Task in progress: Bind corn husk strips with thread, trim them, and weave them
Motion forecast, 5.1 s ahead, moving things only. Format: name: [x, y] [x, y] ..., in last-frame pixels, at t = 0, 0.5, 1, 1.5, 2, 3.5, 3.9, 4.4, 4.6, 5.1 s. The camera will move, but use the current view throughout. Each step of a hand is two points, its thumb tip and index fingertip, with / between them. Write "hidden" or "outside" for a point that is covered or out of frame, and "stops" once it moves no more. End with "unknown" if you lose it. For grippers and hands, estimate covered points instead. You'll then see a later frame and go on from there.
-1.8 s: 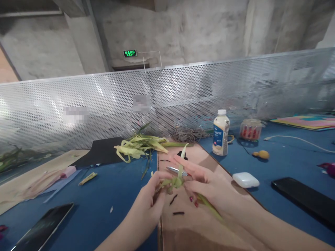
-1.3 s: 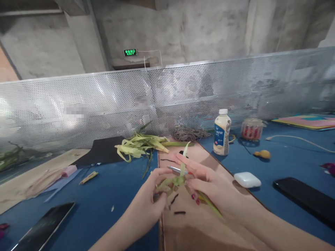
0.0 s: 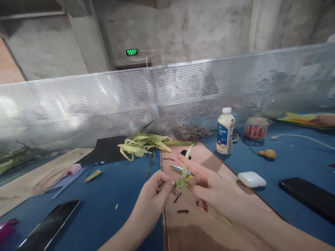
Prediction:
woven green corn husk strips: [181, 183] [180, 181] [181, 187] [183, 191] [184, 189] [185, 192] [193, 176] [187, 187] [181, 184] [175, 178]
left hand: [174, 179]/[170, 189] [167, 176]/[165, 187] [174, 179]/[165, 188] [179, 185]/[168, 201] [178, 183]/[172, 198] [189, 207]/[182, 197] [161, 177]/[158, 155] [180, 191]/[182, 197] [178, 187]/[174, 197] [177, 186]/[172, 196]
right hand: [193, 192]/[182, 156] [195, 188]/[184, 154] [187, 181]/[179, 162] [187, 182]/[177, 167] [192, 179]/[179, 168] [192, 179]/[180, 175] [200, 169]/[193, 161] [191, 174]/[183, 164] [194, 177]/[192, 154] [183, 193]/[180, 190]

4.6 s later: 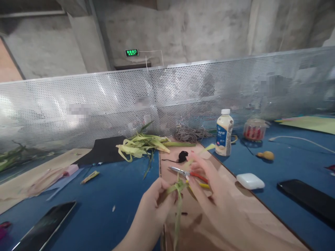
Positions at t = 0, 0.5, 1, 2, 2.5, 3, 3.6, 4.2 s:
woven green corn husk strips: [180, 186] [174, 180] [174, 180] [172, 187] [175, 195] [171, 195] [168, 191] [168, 191]
left hand: [177, 189]/[173, 199] [176, 188]/[170, 198] [160, 176]/[165, 184] [170, 179]/[171, 189] [174, 187]/[171, 201] [170, 182]/[170, 194] [164, 180]/[167, 190] [165, 179]/[166, 190]
right hand: [193, 179]/[191, 155] [181, 196]/[179, 192] [187, 191]/[182, 193] [186, 191]/[179, 195] [177, 204]/[168, 186] [179, 199]/[171, 208] [179, 201]/[182, 208] [186, 206]/[180, 206]

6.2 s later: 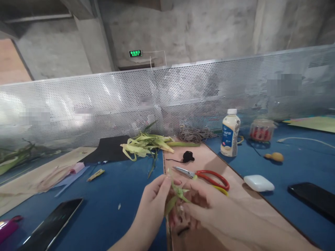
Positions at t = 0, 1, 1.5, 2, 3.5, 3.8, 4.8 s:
woven green corn husk strips: [178, 192] [186, 187] [181, 186] [180, 191] [189, 185] [190, 184] [184, 185]
left hand: [171, 176]/[177, 184] [183, 192]/[184, 191] [174, 184]/[182, 185] [178, 181]/[185, 179] [181, 194]/[182, 200] [180, 194]/[182, 203] [188, 190]/[189, 190]
right hand: [183, 204]/[179, 198] [192, 202]/[189, 214] [184, 192]/[180, 188] [184, 196]/[180, 185] [185, 190]/[181, 189] [187, 189]/[185, 191] [197, 178]/[189, 159]

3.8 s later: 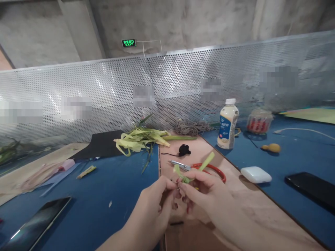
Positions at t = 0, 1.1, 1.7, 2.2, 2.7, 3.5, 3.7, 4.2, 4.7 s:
woven green corn husk strips: [185, 181] [178, 181] [179, 185] [171, 182] [173, 180] [174, 181] [171, 178] [176, 187] [172, 192]
left hand: [174, 191]/[176, 201] [182, 187]/[183, 187] [185, 183]/[183, 192] [170, 172]/[173, 182] [174, 179]/[176, 179] [173, 180]/[174, 183] [171, 177]/[176, 183] [176, 181]/[177, 196] [166, 177]/[166, 193]
right hand: [180, 186]/[179, 188] [192, 174]/[183, 153] [192, 183]/[178, 166] [183, 196]/[173, 164] [183, 196]/[173, 163] unknown

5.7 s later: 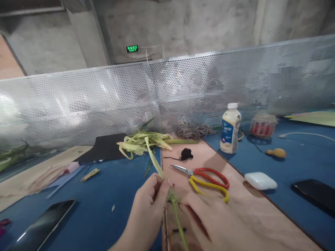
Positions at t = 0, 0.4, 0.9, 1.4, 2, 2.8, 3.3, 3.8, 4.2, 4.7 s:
woven green corn husk strips: [172, 197] [174, 201] [174, 205] [175, 202] [176, 183] [182, 188] [177, 183] [173, 188] [175, 184] [178, 184]
left hand: [171, 179]/[166, 197] [171, 185]/[169, 198] [171, 187]/[171, 200] [166, 179]/[171, 193] [179, 189]/[169, 178] [184, 196]/[174, 187] [172, 182]/[174, 186] [166, 181]/[169, 190] [168, 180]/[171, 186] [177, 189]/[176, 191]
right hand: [189, 212]/[189, 218] [178, 216]/[183, 229] [184, 233]/[199, 242] [182, 223]/[194, 232] [184, 185]/[177, 190] [184, 178]/[180, 185] [189, 193]/[182, 201] [187, 210]/[173, 192] [191, 203]/[177, 190] [193, 191]/[192, 199]

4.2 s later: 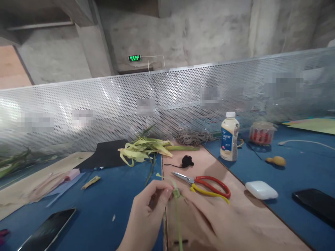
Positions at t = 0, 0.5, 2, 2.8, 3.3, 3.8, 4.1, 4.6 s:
woven green corn husk strips: [176, 193] [179, 193] [181, 189] [183, 188] [184, 186] [183, 189] [181, 189] [180, 189]
left hand: [169, 189]/[172, 195] [178, 199]/[177, 200] [183, 201]/[180, 201] [186, 200]/[182, 203] [185, 202]/[177, 206] [184, 199]/[175, 202] [182, 196]/[174, 200] [179, 195]/[172, 198]
right hand: [192, 213]/[178, 199] [194, 200]/[193, 208] [184, 198]/[186, 206] [185, 200]/[186, 206] [189, 197]/[189, 202] [183, 198]/[183, 201] [183, 216]/[180, 202] [182, 211]/[185, 206]

